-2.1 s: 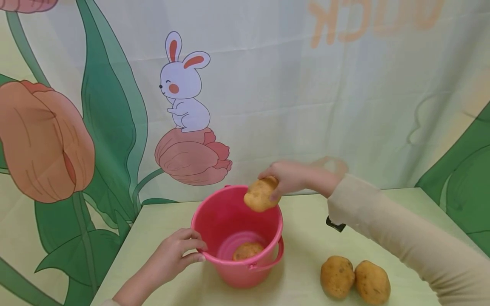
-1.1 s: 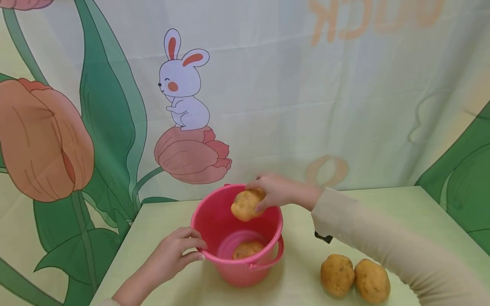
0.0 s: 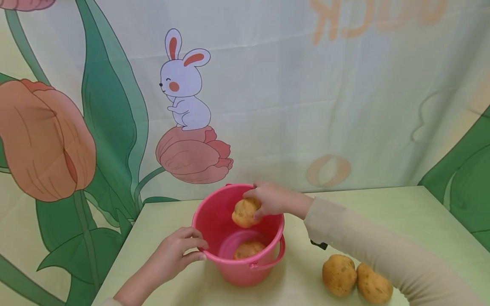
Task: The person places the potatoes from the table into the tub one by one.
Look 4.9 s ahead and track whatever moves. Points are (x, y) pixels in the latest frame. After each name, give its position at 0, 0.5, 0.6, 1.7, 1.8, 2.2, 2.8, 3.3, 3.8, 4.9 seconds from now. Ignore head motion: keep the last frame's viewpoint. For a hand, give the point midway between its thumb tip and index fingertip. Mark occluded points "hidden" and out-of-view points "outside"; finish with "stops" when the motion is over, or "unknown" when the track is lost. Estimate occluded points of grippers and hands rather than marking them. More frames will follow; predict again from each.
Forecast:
oval yellow-brown potato: (247, 212) (251, 216) (252, 217) (250, 234) stops
right hand: (248, 205) (250, 210) (251, 210) (255, 209) (255, 208) (256, 204) (260, 203) (269, 201) (277, 204) (297, 221)

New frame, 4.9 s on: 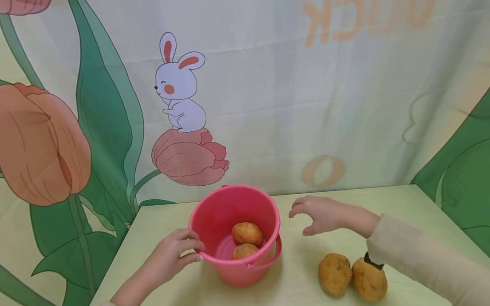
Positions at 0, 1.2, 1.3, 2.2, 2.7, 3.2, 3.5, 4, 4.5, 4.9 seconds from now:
right hand: (293, 221) (305, 232) (306, 233) (313, 242) (319, 247) (324, 251) (325, 252) (326, 254) stops

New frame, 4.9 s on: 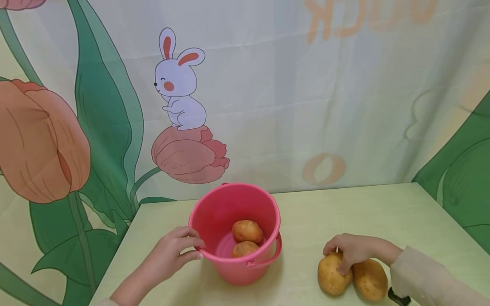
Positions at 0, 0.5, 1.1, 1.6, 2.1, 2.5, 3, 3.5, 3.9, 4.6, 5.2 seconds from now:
round yellow-brown potato: (335, 274) (334, 274) (332, 274) (330, 268) (328, 258) (327, 251) (323, 242) (322, 236) (321, 232) (312, 220) (304, 213)
right hand: (325, 256) (324, 257) (323, 256) (321, 252) (321, 243) (319, 238) (316, 230) (315, 224) (314, 220) (305, 210) (298, 203)

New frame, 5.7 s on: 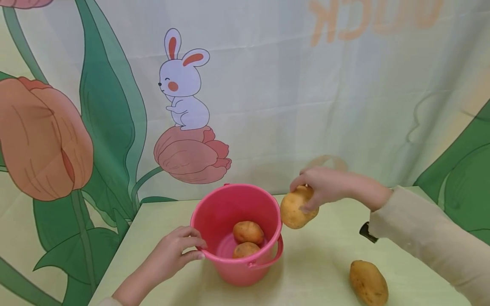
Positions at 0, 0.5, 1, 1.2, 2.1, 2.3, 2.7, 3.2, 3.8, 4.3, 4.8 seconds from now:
round yellow-brown potato: (299, 207) (290, 206) (276, 207) (273, 207) (255, 211) (251, 213) (247, 216) (239, 220) (233, 224) (229, 226) (226, 230)
right hand: (294, 199) (284, 197) (272, 199) (269, 199) (252, 203) (249, 206) (244, 210) (237, 213) (231, 218) (228, 220) (226, 223)

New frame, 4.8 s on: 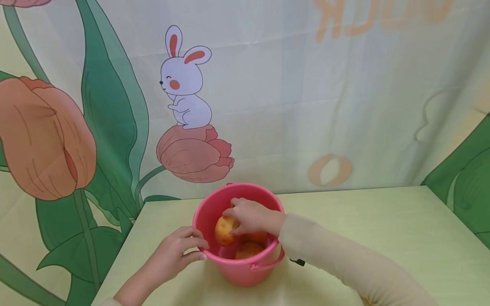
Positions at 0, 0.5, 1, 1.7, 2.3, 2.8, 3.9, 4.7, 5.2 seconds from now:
round yellow-brown potato: (228, 230) (225, 232) (223, 232) (226, 248) stops
right hand: (228, 223) (226, 225) (225, 224) (228, 223) (232, 222) (235, 218) (248, 213) (260, 211) (270, 213)

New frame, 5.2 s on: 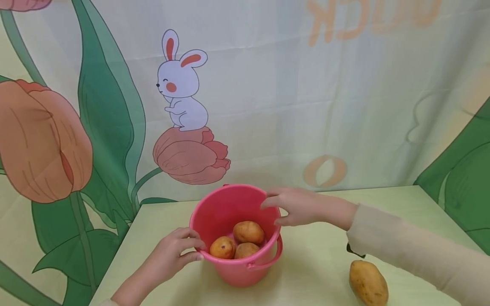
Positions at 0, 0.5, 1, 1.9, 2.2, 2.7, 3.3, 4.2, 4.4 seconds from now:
right hand: (266, 213) (277, 209) (289, 212) (304, 217) (310, 218) (321, 228) (333, 241) (349, 250) (350, 251)

